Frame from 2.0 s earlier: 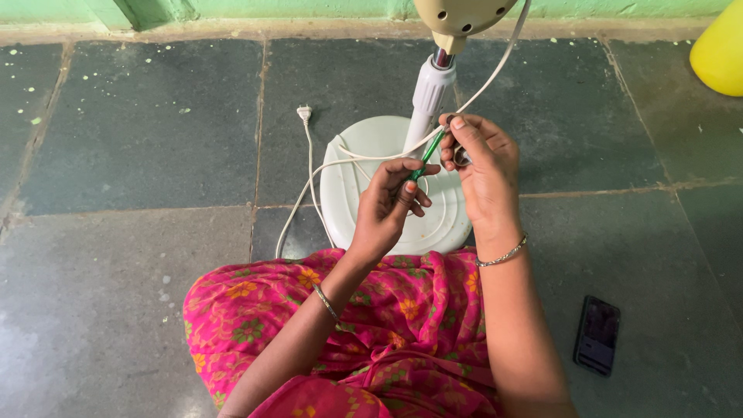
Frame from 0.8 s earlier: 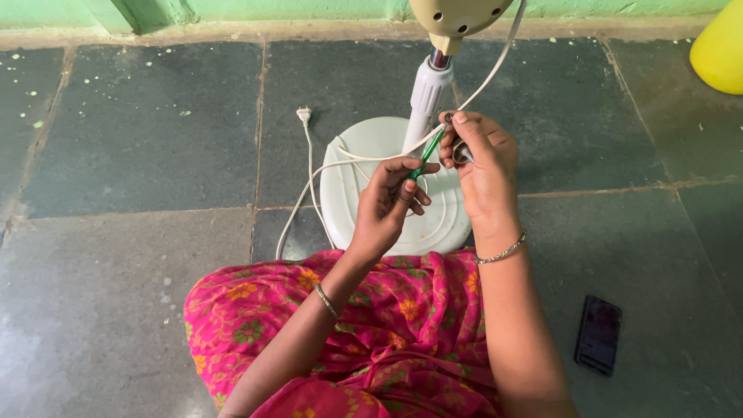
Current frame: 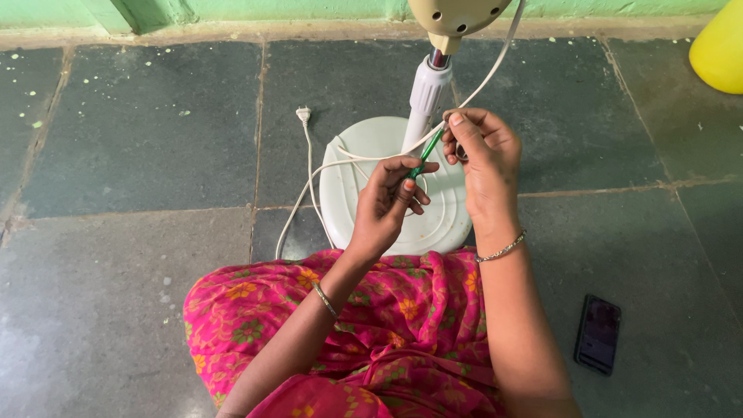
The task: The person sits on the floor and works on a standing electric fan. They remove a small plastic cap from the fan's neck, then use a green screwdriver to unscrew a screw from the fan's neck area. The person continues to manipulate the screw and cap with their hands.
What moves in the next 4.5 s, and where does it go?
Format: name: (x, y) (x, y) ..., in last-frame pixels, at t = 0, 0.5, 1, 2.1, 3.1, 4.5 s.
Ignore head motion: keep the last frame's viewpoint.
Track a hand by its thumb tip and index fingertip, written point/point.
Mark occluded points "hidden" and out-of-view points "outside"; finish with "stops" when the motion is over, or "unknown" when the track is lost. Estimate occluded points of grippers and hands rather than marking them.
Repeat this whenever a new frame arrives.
green screwdriver: (427, 152) (430, 153) (431, 155) (431, 157) (445, 173) (403, 142)
small round plastic cap: (462, 152) (465, 153) (467, 151) (466, 156) (479, 174) (478, 145)
left hand: (413, 180)/(417, 165) (414, 181)/(418, 166) (416, 182)/(420, 167) (416, 183)/(420, 170) (427, 193)/(433, 173) (434, 137)/(434, 132)
right hand: (456, 119)/(448, 119) (459, 121)/(452, 121) (467, 119)/(452, 126) (461, 125)/(453, 127) (475, 144)/(469, 147) (447, 131)/(448, 139)

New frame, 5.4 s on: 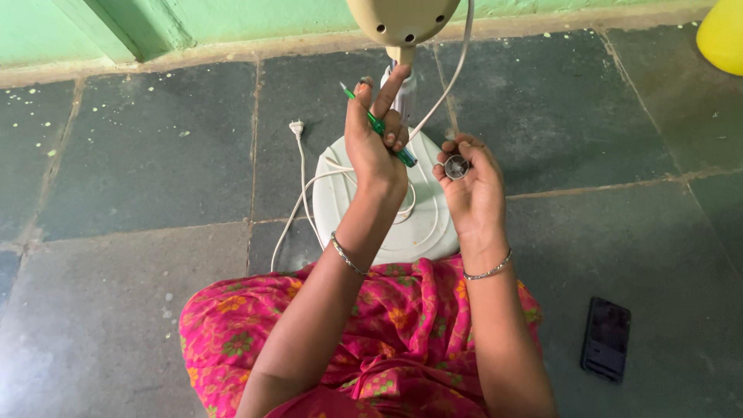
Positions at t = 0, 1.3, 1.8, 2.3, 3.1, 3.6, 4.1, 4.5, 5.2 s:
green screwdriver: (381, 128) (370, 104) (376, 108) (374, 104) (377, 137) (383, 141) stops
small round plastic cap: (456, 166) (447, 145) (446, 144) (438, 94) (428, 142) (422, 151) hidden hidden hidden
small metal screw: (365, 80) hidden hidden hidden (409, 116) (398, 118) stops
left hand: (362, 87)/(371, 88) (397, 81)/(400, 80) (397, 78)/(401, 76) (397, 74)/(396, 68) (407, 133)/(402, 130) (382, 143)/(397, 153) stops
right hand: (466, 147)/(461, 139) (453, 127)/(450, 117) (451, 123)/(450, 114) (412, 71)/(408, 69) (417, 116)/(414, 116) (407, 120)/(406, 119) stops

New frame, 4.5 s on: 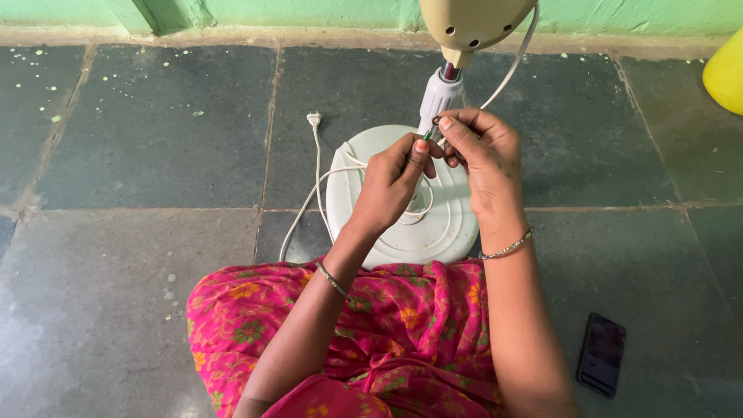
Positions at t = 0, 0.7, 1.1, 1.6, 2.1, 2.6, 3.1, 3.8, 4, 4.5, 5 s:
green screwdriver: (424, 139) (425, 141) (426, 140) (429, 138) (430, 137) (432, 137) (432, 137) (439, 122) stops
small round plastic cap: hidden hidden hidden (464, 151) (472, 140) (480, 129) (481, 129) (488, 115) stops
small metal screw: (437, 121) (437, 122) (438, 122) (440, 119) (445, 118) (446, 119) (446, 118) (453, 103) stops
left hand: (425, 142)/(436, 156) (425, 142)/(436, 156) (426, 141)/(438, 155) (428, 140)/(439, 154) (429, 139)/(439, 151) (432, 139)/(442, 150) (432, 140)/(442, 151) (440, 126)/(449, 138) stops
right hand: (448, 123)/(443, 120) (448, 124)/(444, 122) (448, 126)/(445, 121) (454, 121)/(446, 117) (452, 121)/(450, 118) (455, 122)/(453, 118) (454, 121)/(452, 118) (463, 106)/(460, 103) (462, 106)/(459, 104) (456, 109)/(456, 106) (455, 109)/(453, 105)

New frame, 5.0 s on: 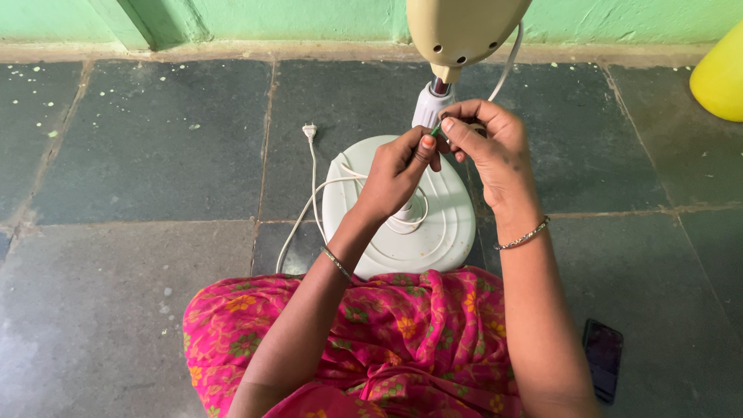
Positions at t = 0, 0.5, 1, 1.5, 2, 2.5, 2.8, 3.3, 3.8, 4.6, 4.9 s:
small round plastic cap: (477, 129) (467, 144) (477, 130) (477, 130) (468, 148) (477, 133) (484, 128) stops

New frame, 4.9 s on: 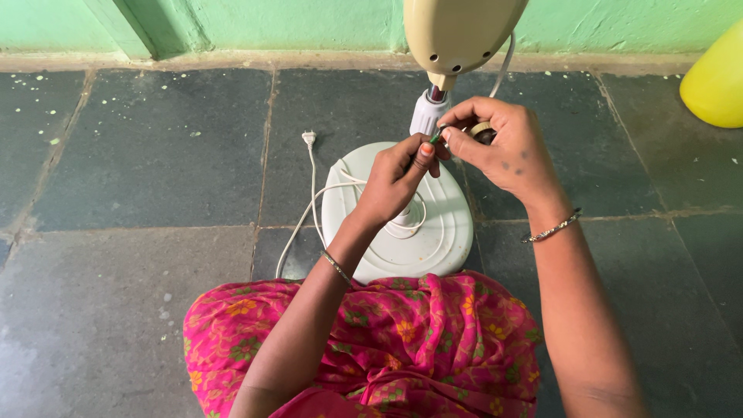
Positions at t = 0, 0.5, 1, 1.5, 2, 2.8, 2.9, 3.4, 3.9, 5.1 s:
green screwdriver: (433, 142) (433, 142) (433, 143) (434, 143) (434, 144) (435, 144) (435, 145) (427, 142) (423, 151) (425, 163)
small round plastic cap: (483, 134) (482, 135) (483, 134) (482, 134) (481, 135) (471, 153) (470, 154) (471, 151) (470, 148) (477, 147)
left hand: (433, 147)/(441, 155) (433, 148)/(442, 157) (431, 149)/(443, 158) (432, 149)/(441, 160) (432, 149)/(443, 158) (432, 151)/(443, 163) (433, 151)/(442, 164) (422, 148)/(442, 156) (426, 169)/(428, 140) (432, 188)/(426, 151)
right hand: (448, 132)/(445, 127) (447, 135)/(442, 128) (446, 134)/(443, 129) (446, 134)/(444, 131) (445, 136)/(441, 129) (459, 124)/(445, 132) (456, 124)/(444, 133) (461, 120)/(450, 126) (460, 117)/(450, 119) (445, 135)/(441, 131)

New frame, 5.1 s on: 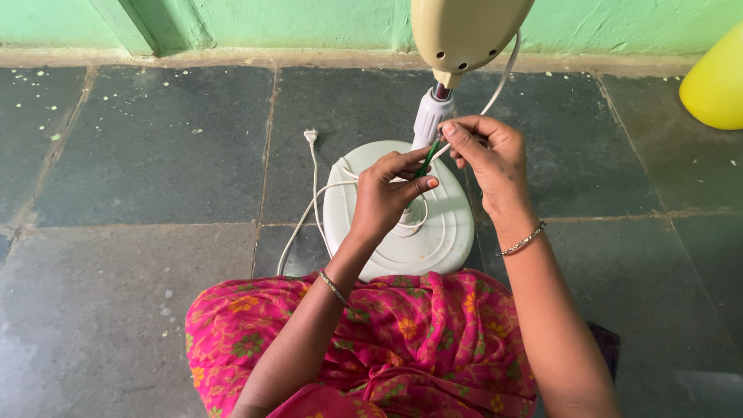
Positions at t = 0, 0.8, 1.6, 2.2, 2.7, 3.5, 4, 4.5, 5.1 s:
green screwdriver: (428, 159) (429, 158) (430, 155) (430, 131) (430, 127) stops
small round plastic cap: (481, 143) (483, 142) (470, 149) (465, 138) (477, 115) (478, 112) (479, 113) (475, 115) (472, 115)
left hand: (435, 183)/(430, 147) (437, 182)/(432, 145) (438, 177)/(434, 140) (437, 157)/(429, 126) (436, 148)/(427, 126) (437, 146)/(427, 129) stops
right hand: (449, 131)/(445, 127) (453, 128)/(447, 127) (463, 117)/(448, 127) (449, 114)/(443, 111) (449, 103)/(445, 102) (450, 103)/(449, 102) (452, 102)/(450, 102) (449, 100)/(449, 101) (447, 97)/(448, 103)

